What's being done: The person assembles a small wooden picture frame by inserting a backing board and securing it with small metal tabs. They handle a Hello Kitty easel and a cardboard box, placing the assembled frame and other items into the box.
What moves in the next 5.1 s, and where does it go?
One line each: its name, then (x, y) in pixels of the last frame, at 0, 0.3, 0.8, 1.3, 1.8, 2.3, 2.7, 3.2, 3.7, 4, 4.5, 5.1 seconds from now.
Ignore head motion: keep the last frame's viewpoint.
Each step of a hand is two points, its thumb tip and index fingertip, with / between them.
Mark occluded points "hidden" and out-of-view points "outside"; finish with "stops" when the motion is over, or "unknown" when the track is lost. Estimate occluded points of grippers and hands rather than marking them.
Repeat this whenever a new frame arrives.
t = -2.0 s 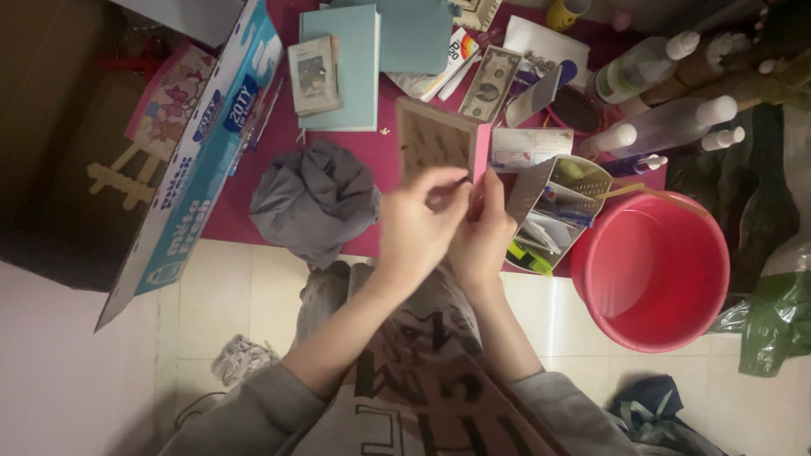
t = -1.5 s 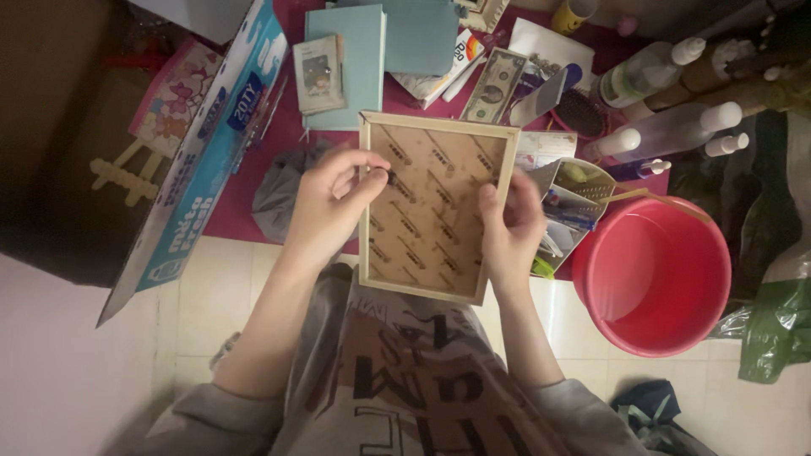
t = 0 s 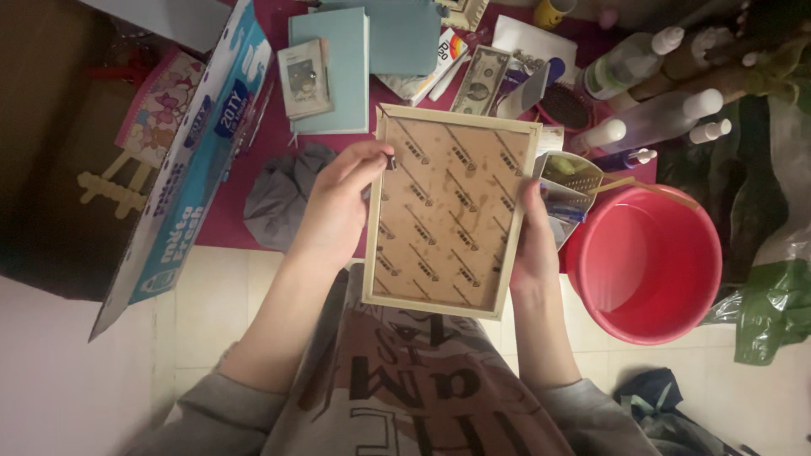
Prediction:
pink wooden picture frame: (447, 212) (448, 224) (435, 228) (434, 228) (437, 229) (426, 231) (412, 240) (409, 252) (415, 244) (412, 243) (416, 241) (415, 232)
small black metal tab: (390, 161) (404, 160) (482, 180) (476, 179) hidden hidden hidden hidden hidden hidden hidden hidden
left hand: (381, 164)/(389, 154) (394, 165)/(394, 153) (474, 189)/(485, 170) (469, 191)/(474, 174) (457, 167)/(489, 161) (465, 176)/(488, 184) (478, 185)/(490, 183) (472, 184)/(477, 183) (458, 178)/(478, 176) (460, 189)/(486, 192) (458, 199)/(488, 198) (485, 193)/(503, 188)
right hand: (536, 188)/(502, 173) (535, 190)/(505, 178) (524, 189)/(486, 176) (512, 196)/(478, 184) (504, 193)/(473, 180) (502, 187)/(473, 177) (501, 185)/(470, 182) (487, 190)/(459, 185) (495, 184)/(463, 188) (495, 184)/(471, 180) (496, 179)/(475, 171) (501, 178)/(479, 165)

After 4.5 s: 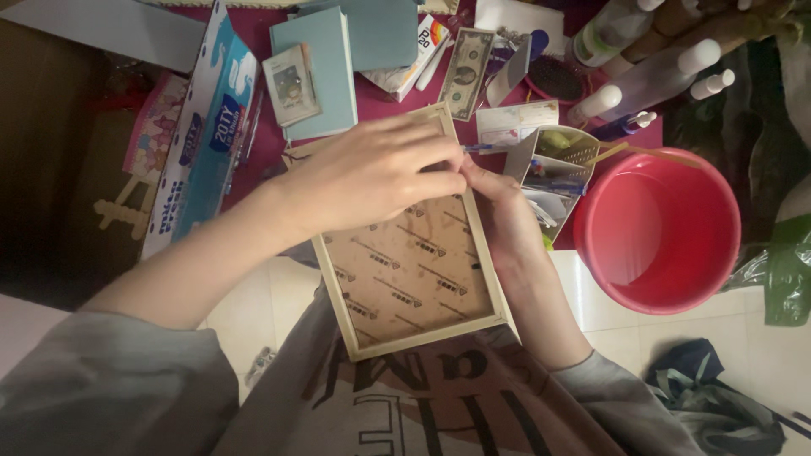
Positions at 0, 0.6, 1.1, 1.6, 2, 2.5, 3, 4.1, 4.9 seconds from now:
pink wooden picture frame: (398, 236) (399, 227) (409, 230) (434, 175) (419, 182) (425, 188) (430, 185) (395, 182) (417, 175)
small black metal tab: hidden hidden hidden (397, 171) (365, 159) (385, 154) (385, 151) (377, 204) hidden
left hand: (428, 188)/(458, 182) (455, 178)/(472, 169) (457, 121)/(457, 113) (391, 185)/(396, 167) (357, 171)/(357, 159) (379, 163)/(382, 145) (374, 159)/(380, 143) (371, 209)/(371, 201) (319, 165)/(320, 186)
right hand: (469, 162)/(449, 157) (476, 160)/(454, 150) (485, 157)/(455, 154) (433, 195)/(416, 166) (484, 156)/(482, 133) (501, 145)/(478, 138) (511, 142)/(486, 134) (449, 190)/(458, 177) (450, 248)/(442, 252)

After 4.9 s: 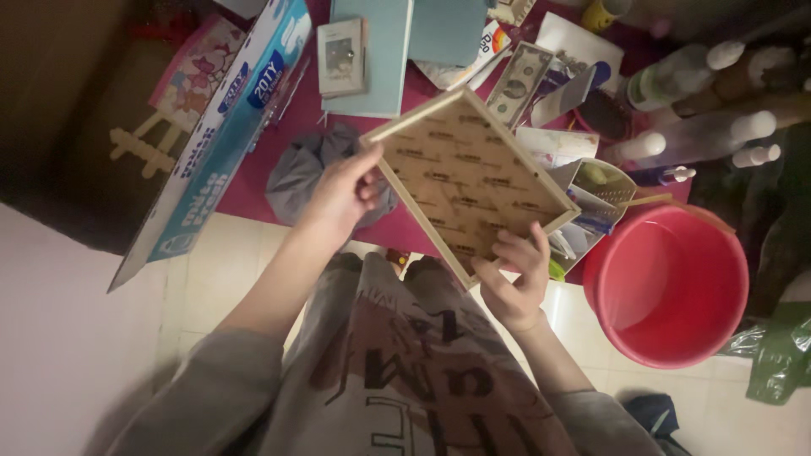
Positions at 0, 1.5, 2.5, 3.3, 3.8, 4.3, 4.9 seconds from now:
pink wooden picture frame: (469, 181) (494, 179) (433, 162) (467, 113) (463, 120) (448, 112) (451, 115)
small black metal tab: hidden hidden (455, 174) (486, 164) hidden hidden hidden
left hand: (374, 148)/(368, 169) (427, 161)/(401, 182) (464, 185)/(484, 167) (484, 171)/(480, 159) (474, 181)/(470, 173) (472, 186)/(472, 176) (471, 182)/(465, 177)
right hand: (482, 259)/(477, 262) (539, 186)/(532, 172) (497, 200)/(502, 172) (481, 195)/(503, 183) (478, 205)/(496, 165) (477, 200)/(494, 168) (474, 198)/(491, 164)

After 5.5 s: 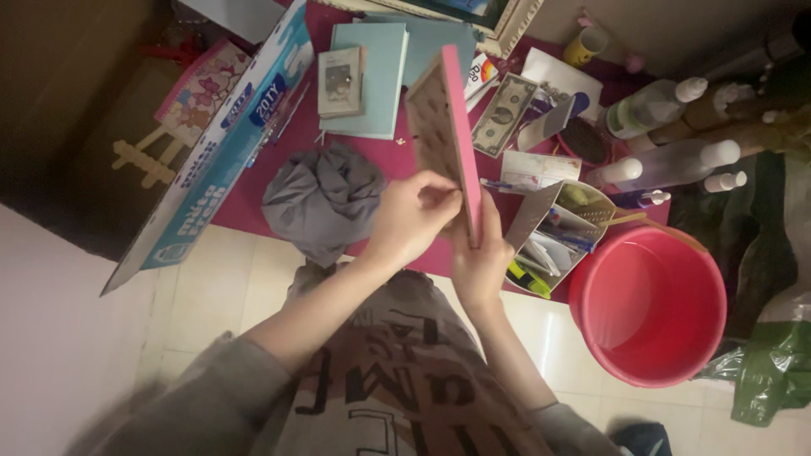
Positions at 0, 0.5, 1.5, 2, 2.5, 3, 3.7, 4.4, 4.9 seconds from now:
pink wooden picture frame: (446, 143) (431, 140) (451, 127) (479, 142) (444, 122) (427, 184) (419, 194) (411, 134) (436, 177)
left hand: (458, 197)/(454, 193) (430, 174)/(430, 154) (422, 198)/(422, 188) (441, 210)/(437, 198) (410, 174)/(414, 160) (392, 182)/(403, 174) (390, 183)/(392, 183) (368, 159)/(384, 147) (395, 205)/(405, 200)
right hand: (460, 215)/(482, 187) (468, 208)/(487, 179) (491, 187)/(494, 171) (482, 193)/(495, 178) (482, 227)/(504, 175) (465, 271)/(442, 247) (456, 272)/(433, 253) (465, 240)/(484, 189) (492, 206)/(481, 178)

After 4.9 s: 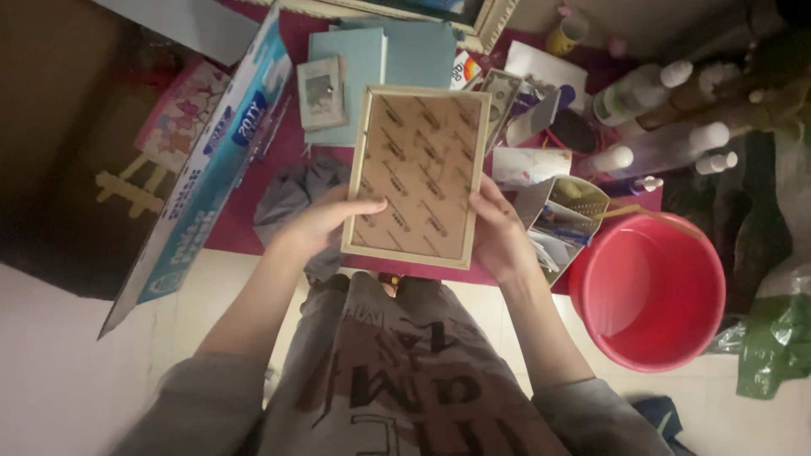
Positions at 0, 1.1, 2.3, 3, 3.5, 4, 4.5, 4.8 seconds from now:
pink wooden picture frame: (417, 175) (429, 211) (430, 208) (436, 216) (424, 209) stops
left hand: (380, 207)/(390, 201) (454, 201)/(462, 198) (447, 206)/(452, 202) (432, 185)/(442, 146) (442, 256)/(462, 236) (428, 254)/(447, 239) (425, 257)/(446, 239) (439, 171)/(429, 143)
right hand: (475, 197)/(462, 171) (461, 220)/(453, 197) (453, 220)/(457, 187) (455, 212)/(459, 186) (458, 217)/(448, 200) (463, 238)/(450, 202) (458, 233)/(457, 199) (460, 231)/(456, 190)

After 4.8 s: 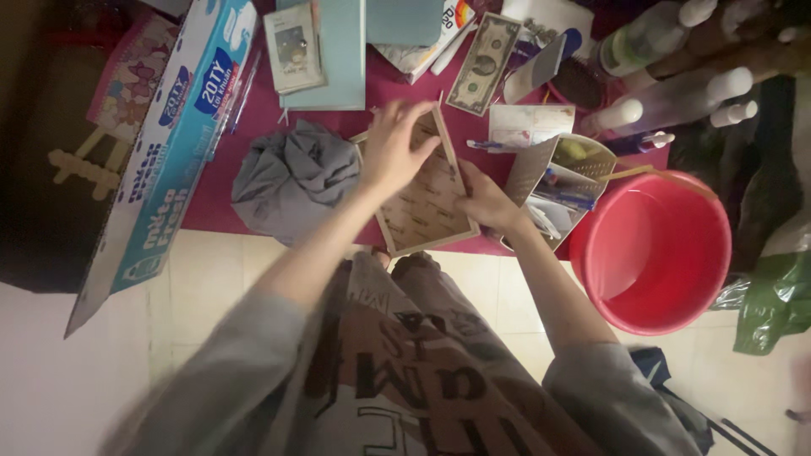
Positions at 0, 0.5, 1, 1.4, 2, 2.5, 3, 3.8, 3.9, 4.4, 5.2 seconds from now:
pink wooden picture frame: (416, 180) (420, 176) (419, 179) (420, 179) (430, 168) (422, 159) (416, 161) (358, 127) (315, 115) outside (58, 64)
small black metal tab: hidden hidden hidden hidden (482, 165) (479, 155) (474, 160) (420, 119) (379, 103) hidden hidden
blue and white cardboard box: (94, 139) (94, 139) (94, 139) (94, 139) (94, 139) (94, 139) (94, 139) (94, 139) (94, 139) (136, 108) (121, 91)
left hand: (434, 139)/(424, 106) (434, 138)/(424, 94) (438, 144)/(421, 92) (438, 142)/(421, 93) (376, 98)/(362, 58) (355, 138)/(374, 137) (365, 145)/(372, 135) (312, 193)/(304, 142) (262, 185)/(255, 137) outside (90, 94)/(79, 57)
right hand: (456, 203)/(452, 160) (460, 199)/(453, 154) (459, 201)/(456, 157) (448, 197)/(447, 154) (476, 203)/(470, 160) (472, 196)/(464, 150) (468, 203)/(462, 149) (412, 169)/(407, 115) (377, 158)/(371, 99) (156, 8)/outside (196, 32)/outside

